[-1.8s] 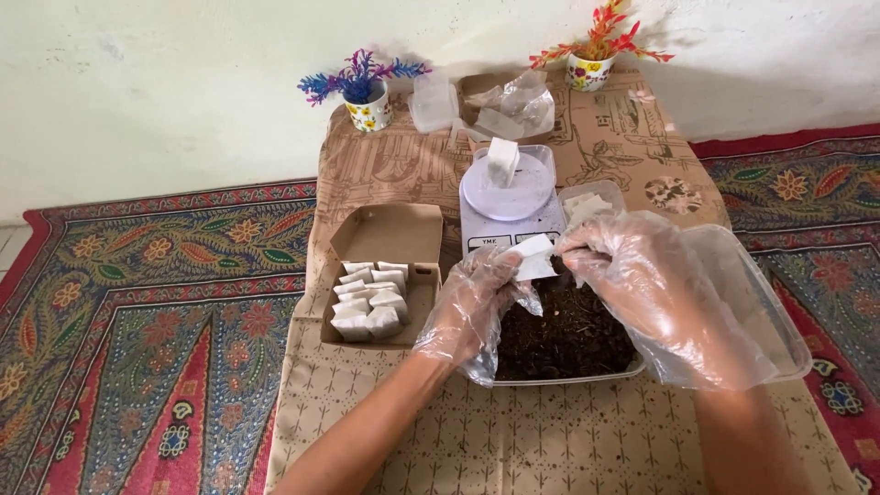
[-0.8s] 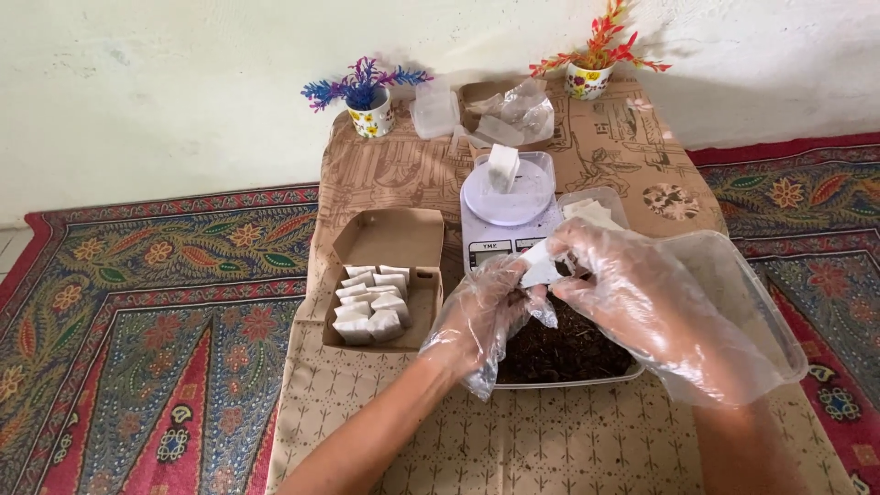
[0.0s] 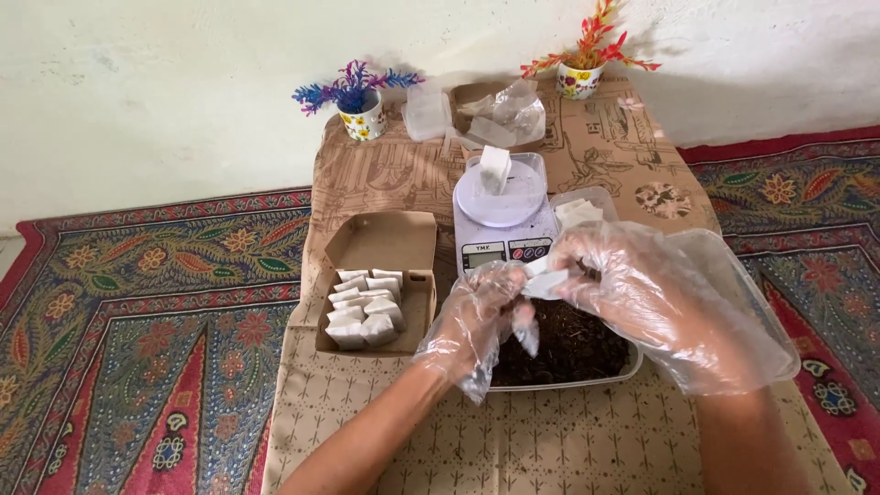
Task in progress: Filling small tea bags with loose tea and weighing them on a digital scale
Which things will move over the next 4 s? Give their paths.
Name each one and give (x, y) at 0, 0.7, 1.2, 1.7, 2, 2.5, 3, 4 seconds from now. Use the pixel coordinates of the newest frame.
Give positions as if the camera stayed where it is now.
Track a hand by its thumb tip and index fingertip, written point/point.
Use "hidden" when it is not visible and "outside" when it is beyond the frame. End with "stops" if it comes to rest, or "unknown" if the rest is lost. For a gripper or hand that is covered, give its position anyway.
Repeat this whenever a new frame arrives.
filled white tea bag: (545, 279) (561, 263) (548, 283) (526, 278) (538, 264) (525, 257) (494, 266) (511, 258)
left hand: (514, 279)/(523, 274) (500, 260)/(521, 270) (512, 279)/(521, 266) (549, 298)/(533, 279) (529, 282)/(517, 278) (506, 275)/(492, 273) (496, 271)/(478, 246) (502, 267)/(482, 225)
right hand: (565, 284)/(559, 263) (571, 263)/(563, 259) (588, 246)/(566, 232) (543, 272)/(543, 261) (564, 248)/(558, 243) (581, 255)/(576, 244) (540, 254)/(535, 237) (520, 269)/(502, 249)

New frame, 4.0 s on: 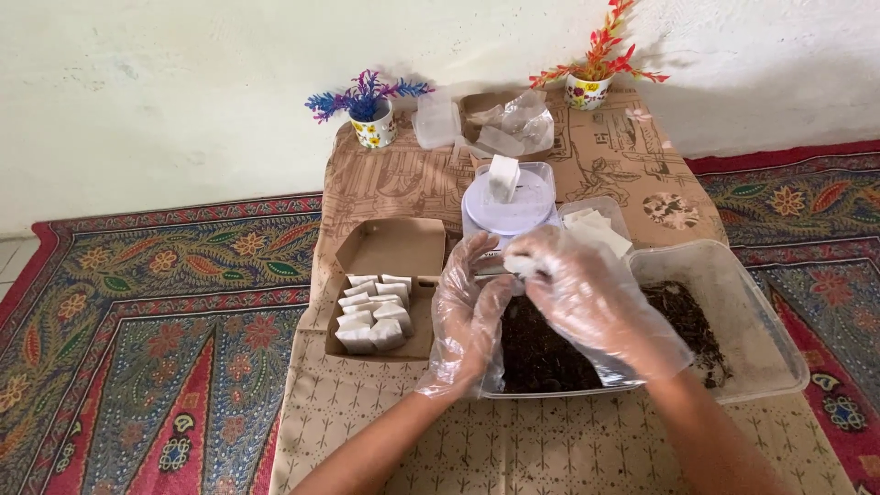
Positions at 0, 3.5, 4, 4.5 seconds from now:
left hand: (511, 271)/(491, 231) (469, 281)/(487, 277) (529, 270)/(528, 287) (464, 274)/(521, 271)
right hand: (528, 274)/(510, 254) (528, 277)/(543, 273) (546, 264)/(542, 235) (513, 284)/(517, 270)

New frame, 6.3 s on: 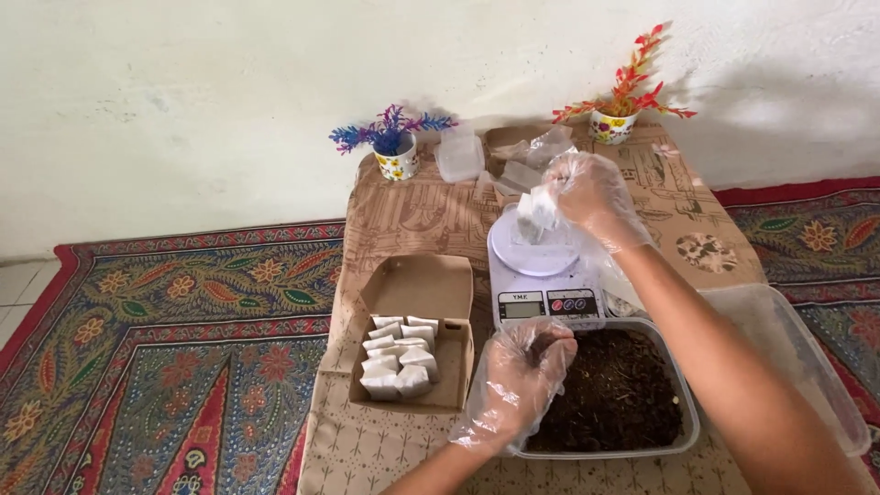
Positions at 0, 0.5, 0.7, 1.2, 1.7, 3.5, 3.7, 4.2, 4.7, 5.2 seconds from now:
filled white tea bag: (543, 206) (532, 211) (528, 216) (519, 214) (511, 219) (489, 334) (492, 314) (525, 323) (544, 341) (525, 215)
folded white tea bag: (528, 219) (528, 219) (528, 219) (528, 219) (510, 217) (557, 306) (556, 325) (542, 332) (547, 339) (527, 215)
left hand: (573, 345)/(572, 339) (575, 342)/(574, 339) (571, 342)/(572, 339) (566, 339)/(565, 336) (566, 338)/(566, 340) (521, 318)/(541, 298) (524, 319)/(527, 308) (551, 364)/(557, 295) (555, 372)/(576, 312) (547, 363)/(574, 331)
right hand: (556, 181)/(546, 180) (551, 191)/(530, 191) (543, 208)/(533, 209) (521, 231)/(538, 210) (522, 241)/(525, 210) (570, 305)/(572, 278) (570, 320)/(570, 307) (548, 324)/(553, 309) (559, 340)/(541, 301) (556, 217)/(541, 218)

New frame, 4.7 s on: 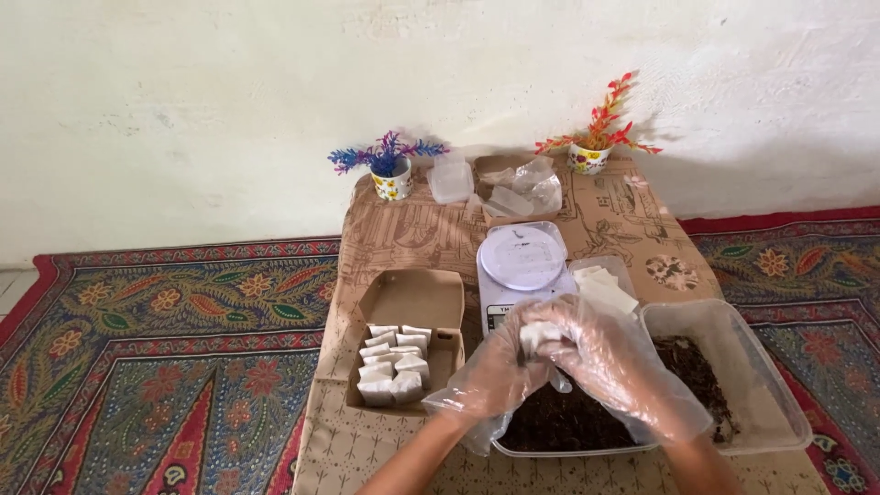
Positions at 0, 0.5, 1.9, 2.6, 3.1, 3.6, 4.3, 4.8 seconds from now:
filled white tea bag: (540, 334) (525, 227) (543, 239) stops
folded white tea bag: (540, 337) (523, 229) (529, 234) stops
empty white tea bag: hidden hidden (641, 292) (573, 288) (557, 261) (599, 272) (587, 267) (590, 257)
left hand: (546, 372)/(564, 317) (539, 363)/(563, 334) (573, 317)/(560, 288) (558, 249)/(560, 267) (540, 259)/(529, 245) (575, 285)/(569, 275) (579, 268)/(567, 296) (531, 248)/(564, 257)
right hand: (549, 344)/(534, 308) (546, 233)/(533, 235) (647, 270)/(632, 271) (572, 327)/(561, 307) (635, 302)/(603, 257) (617, 286)/(575, 284) (580, 306)/(586, 289) (585, 290)/(589, 273)

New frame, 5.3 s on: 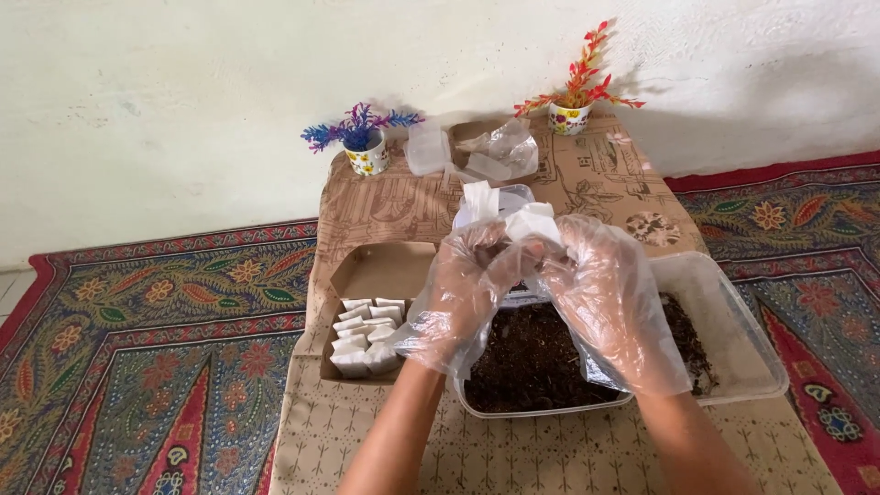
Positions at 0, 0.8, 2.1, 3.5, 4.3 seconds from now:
empty white tea bag: (532, 224) (526, 243) (492, 228) stops
left hand: (497, 223)/(544, 237) (516, 226)/(517, 241) (465, 210)/(466, 196) stops
right hand: (531, 246)/(550, 262) (525, 264)/(536, 255) (618, 301)/(588, 309) (527, 325)/(528, 309) (498, 332)/(505, 338)

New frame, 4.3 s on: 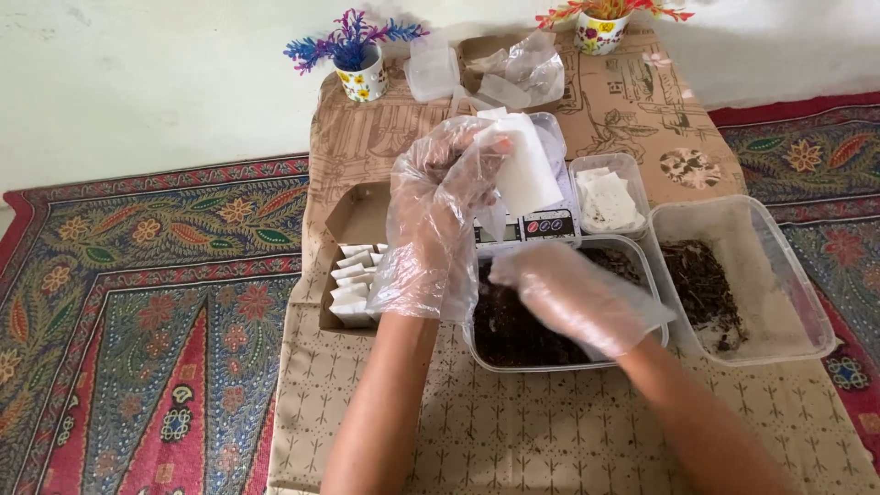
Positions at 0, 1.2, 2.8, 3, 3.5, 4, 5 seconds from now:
left hand: (490, 140)/(488, 120) (499, 141)/(497, 124) (500, 140)/(498, 122) (507, 141)/(503, 126) (511, 142)/(505, 137) (500, 141)/(495, 134) (486, 144)/(488, 123)
right hand: (516, 285)/(524, 292) (559, 281)/(543, 277) (574, 285)/(552, 265) (567, 273)/(561, 275) (738, 236)/(733, 246) (663, 238)/(686, 266) (549, 272)/(574, 281)

